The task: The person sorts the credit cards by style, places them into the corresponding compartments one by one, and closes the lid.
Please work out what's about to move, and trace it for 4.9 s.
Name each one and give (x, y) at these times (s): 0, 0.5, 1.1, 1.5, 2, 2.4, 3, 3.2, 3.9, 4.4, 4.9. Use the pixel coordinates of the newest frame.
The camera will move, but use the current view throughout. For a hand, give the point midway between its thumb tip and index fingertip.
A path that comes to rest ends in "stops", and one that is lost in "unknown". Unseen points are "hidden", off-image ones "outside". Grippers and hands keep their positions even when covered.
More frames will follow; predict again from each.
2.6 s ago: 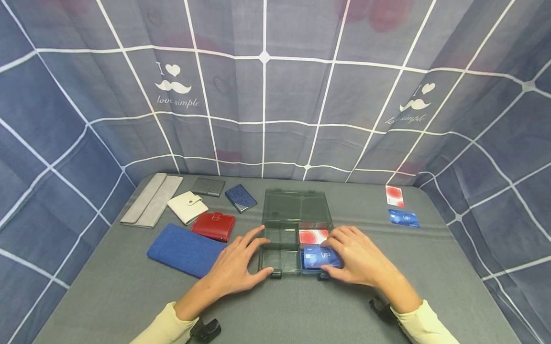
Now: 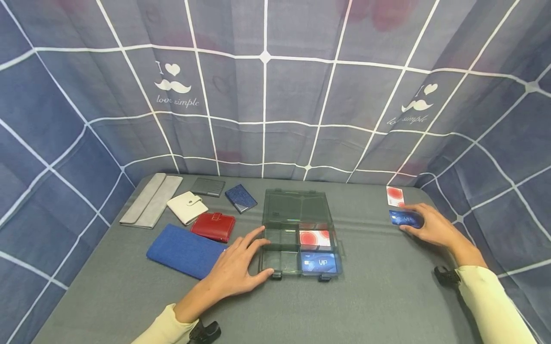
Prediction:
blue VIP card: (405, 219) (405, 219) (408, 223) (410, 225) (399, 227) (383, 230) (351, 241) (343, 249) (323, 262) (319, 260) (318, 261)
right hand: (403, 220) (407, 222) (413, 228) (414, 229) (403, 231) (387, 234) (356, 245) (346, 252) (326, 265) (321, 263) (320, 264)

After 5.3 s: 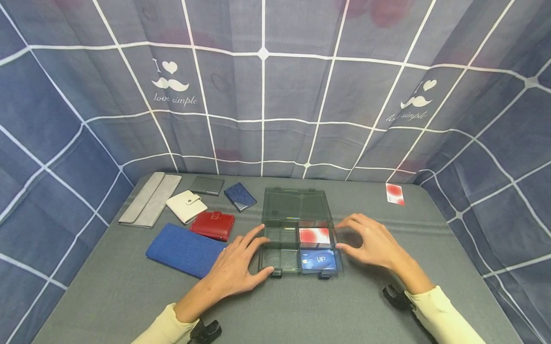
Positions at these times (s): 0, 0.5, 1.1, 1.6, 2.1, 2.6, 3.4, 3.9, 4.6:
red and white card: (394, 194) (394, 194) (394, 194) (395, 193) (395, 193) (397, 194) (396, 200) (395, 202) (371, 206)
right hand: (336, 240) (366, 213) (390, 200) (395, 195) (396, 194) (402, 199) (403, 205) (402, 207) (377, 210)

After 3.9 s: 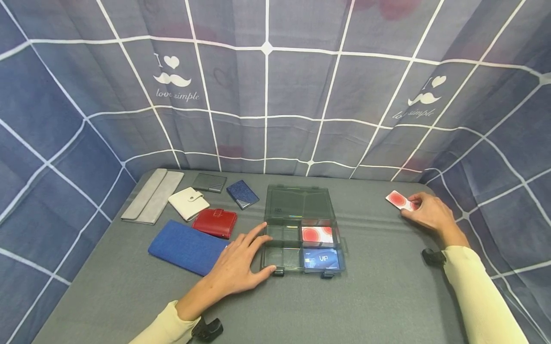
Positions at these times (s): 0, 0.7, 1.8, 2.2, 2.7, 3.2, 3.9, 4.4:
red and white card: (400, 202) (376, 205) (328, 227) (321, 231) (318, 231) stops
left hand: (271, 255) (271, 256) (271, 256) (271, 256) (271, 255) (271, 256) (265, 204) (266, 194)
right hand: (407, 206) (381, 209) (333, 231) (326, 234) (321, 234) (322, 234) (339, 201) (336, 203)

